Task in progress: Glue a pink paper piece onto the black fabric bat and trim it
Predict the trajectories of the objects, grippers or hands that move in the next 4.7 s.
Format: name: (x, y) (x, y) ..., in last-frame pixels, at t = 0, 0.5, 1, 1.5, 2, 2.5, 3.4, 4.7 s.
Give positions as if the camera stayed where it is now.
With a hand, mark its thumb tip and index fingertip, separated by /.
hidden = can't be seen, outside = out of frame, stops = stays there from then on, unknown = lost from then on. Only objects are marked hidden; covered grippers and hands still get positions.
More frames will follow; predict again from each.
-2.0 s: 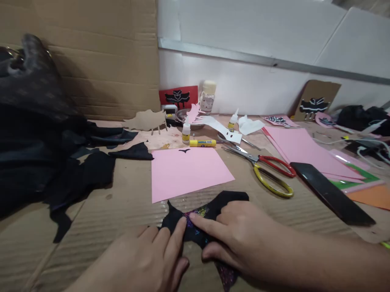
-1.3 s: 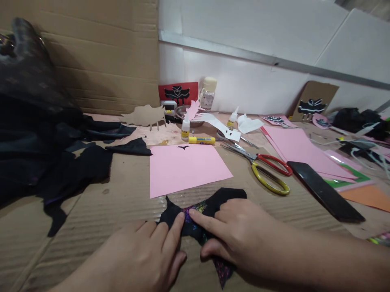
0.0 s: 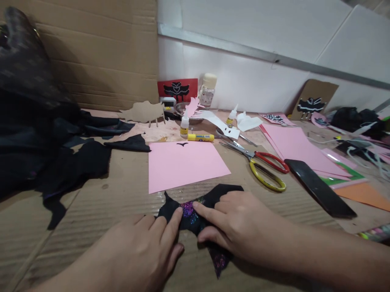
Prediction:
right hand: (192, 241)/(194, 207) (190, 248)/(191, 209) (192, 242)/(193, 212) (190, 251)/(185, 209) (192, 245)/(192, 209) (191, 246)/(192, 209) (191, 246)/(194, 213) (200, 228)/(207, 198)

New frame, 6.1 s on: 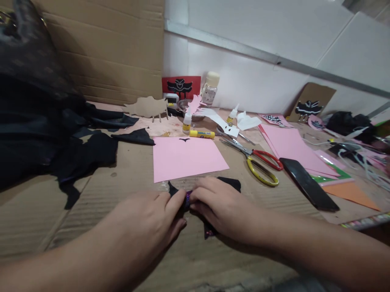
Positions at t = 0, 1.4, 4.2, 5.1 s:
black fabric piece with multicolored glitter: (193, 200) (208, 231) (209, 227) (209, 227)
metal tweezers: (246, 139) (246, 139) (200, 187) (245, 134)
right hand: (191, 201)/(192, 207) (201, 197)/(199, 196) (205, 186)/(205, 187) (245, 135)/(240, 130)

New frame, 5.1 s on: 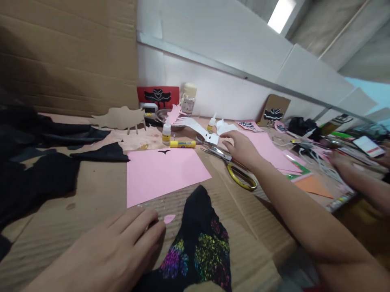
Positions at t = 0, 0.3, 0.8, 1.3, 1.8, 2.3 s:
metal tweezers: (224, 141) (219, 145) (216, 150) (208, 148) (181, 196) (180, 210)
right hand: (224, 142)/(219, 138) (221, 145)/(218, 146) (215, 154)/(214, 152) (211, 153)/(207, 153) (189, 189)/(184, 193) (183, 207)/(185, 210)

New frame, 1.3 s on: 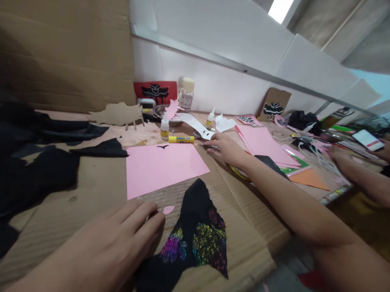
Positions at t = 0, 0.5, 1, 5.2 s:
metal tweezers: (207, 143) (181, 187) (181, 201) (171, 198)
right hand: (210, 148)/(206, 147) (187, 181)/(183, 186) (182, 199)/(184, 202) (166, 200)/(169, 202)

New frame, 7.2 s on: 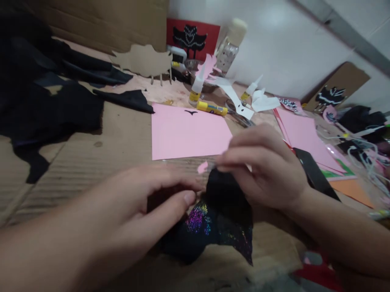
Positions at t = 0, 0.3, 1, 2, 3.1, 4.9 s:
small pink paper petal: (202, 168) (203, 179) (194, 182) (187, 186) stops
metal tweezers: (216, 165) (217, 168) (221, 176) (201, 180) (236, 136) (236, 136)
small glue bottle with yellow label: (196, 89) (196, 89) (196, 89) (196, 89) (198, 81) (222, 160)
left hand: (193, 194)/(200, 205) (210, 195)/(207, 200) (194, 188)/(185, 200) (155, 210)/(185, 198) (157, 214)/(189, 194) unknown

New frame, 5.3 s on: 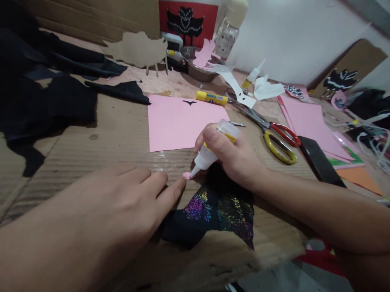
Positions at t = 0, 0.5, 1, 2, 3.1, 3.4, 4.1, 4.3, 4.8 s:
left hand: (152, 222)/(185, 191) (146, 220)/(182, 193) (164, 217)/(187, 191) (149, 210)/(185, 187) (146, 212)/(179, 190) (149, 209)/(181, 188) stops
right hand: (199, 123)/(202, 155) (198, 125)/(204, 155) (197, 127)/(203, 156) (202, 127)/(202, 116) (200, 127)/(199, 149) (208, 116)/(200, 151) (192, 124)/(206, 154) (191, 124)/(207, 154) (192, 128)/(205, 156)

